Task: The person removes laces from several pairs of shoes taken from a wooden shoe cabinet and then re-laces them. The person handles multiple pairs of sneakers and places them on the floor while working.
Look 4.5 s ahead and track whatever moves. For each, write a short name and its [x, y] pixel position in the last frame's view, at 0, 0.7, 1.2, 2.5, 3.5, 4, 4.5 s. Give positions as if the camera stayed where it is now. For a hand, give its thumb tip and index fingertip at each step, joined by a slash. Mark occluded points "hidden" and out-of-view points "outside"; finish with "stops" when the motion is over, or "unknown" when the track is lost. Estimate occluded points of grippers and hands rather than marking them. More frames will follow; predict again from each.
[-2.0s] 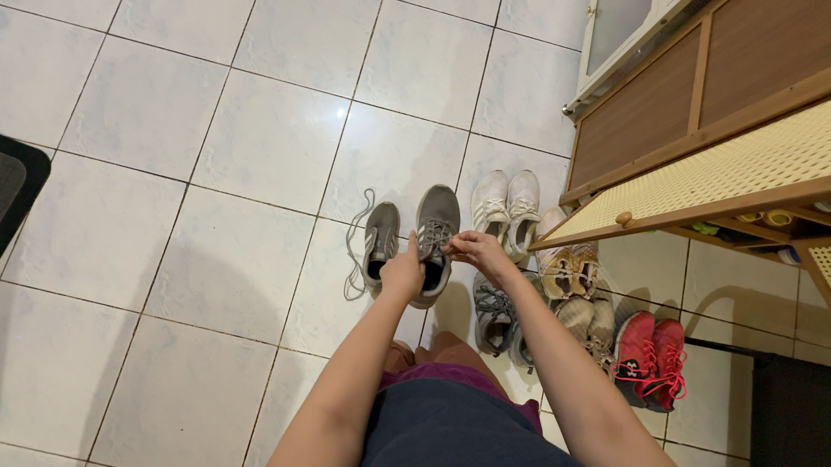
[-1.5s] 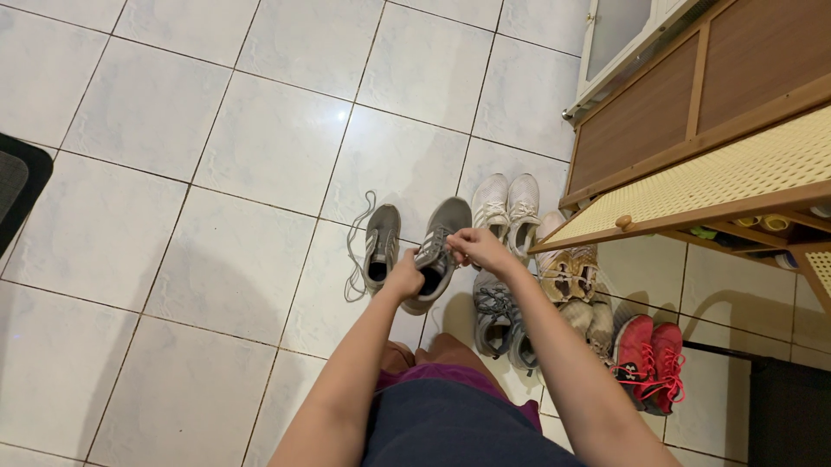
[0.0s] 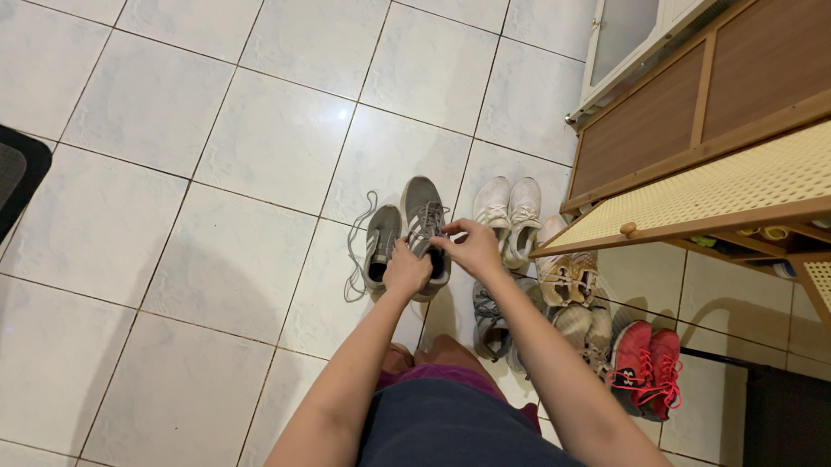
left hand: [429, 255]/[403, 239] [422, 251]/[405, 232] [420, 254]/[402, 229] [416, 257]/[396, 223] [413, 263]/[386, 221] [421, 258]/[405, 223] [401, 265]/[392, 223]
right hand: [436, 240]/[448, 233] [446, 218]/[454, 214] [439, 227]/[439, 224] [462, 236]/[467, 233] [488, 215]/[497, 217] [443, 249]/[448, 244] [479, 216]/[473, 217]

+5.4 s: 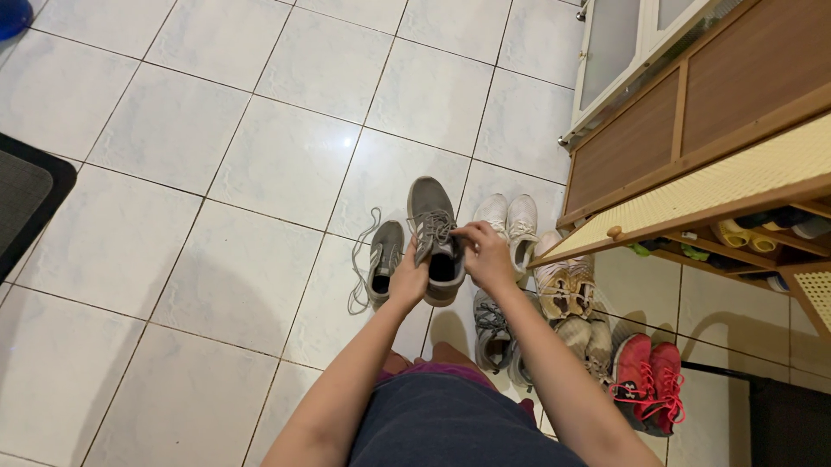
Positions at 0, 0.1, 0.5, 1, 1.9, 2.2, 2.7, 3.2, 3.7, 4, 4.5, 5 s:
gray sneaker with white stripes: [435, 239] [437, 237] [440, 238] [447, 238] [430, 269] [437, 262] [442, 249] [444, 249] [437, 251] [435, 251] [429, 250] [431, 245]
gray shoelace: [439, 227] [441, 225] [445, 228] [453, 230] [446, 236] [441, 236] [446, 238] [449, 241] [442, 239] [442, 239] [437, 230] [434, 231]
left hand: [427, 255]/[416, 233] [426, 256]/[416, 230] [416, 270]/[415, 229] [420, 268]/[424, 227] [414, 292]/[418, 246] [419, 285]/[421, 239] [416, 277]/[428, 231] [417, 276]/[430, 228] [415, 278]/[417, 232] [418, 277]/[419, 230] [417, 280]/[411, 232] [434, 275]/[408, 234]
right hand: [466, 246]/[457, 236] [458, 244]/[457, 238] [461, 232]/[458, 237] [469, 232]/[468, 244] [459, 177]/[456, 182] [441, 248]/[452, 242] [457, 240]/[459, 253] [455, 235]/[457, 247] [458, 254]/[456, 239] [449, 259]/[451, 253] [456, 216]/[462, 207] [444, 257]/[446, 249]

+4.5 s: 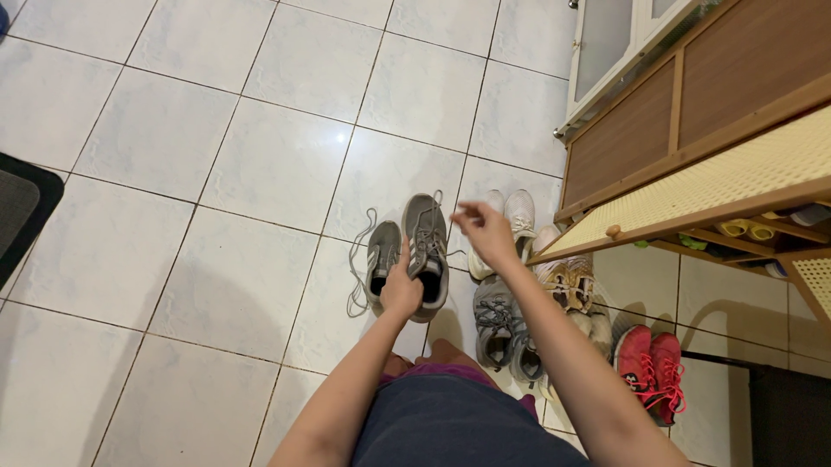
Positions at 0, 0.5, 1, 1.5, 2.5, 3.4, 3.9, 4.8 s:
left hand: [414, 285]/[405, 236] [430, 279]/[402, 238] [421, 285]/[400, 240] [426, 268]/[406, 241] [419, 281]/[403, 248] [411, 270]/[407, 239] [428, 276]/[408, 247] [414, 282]/[399, 244]
right hand: [450, 220]/[456, 210] [440, 262]/[441, 253] [440, 220]/[438, 222] [437, 256]/[444, 241] [439, 236]/[439, 237] [456, 229]/[453, 227] [453, 231]/[453, 235] [448, 247]/[450, 245]

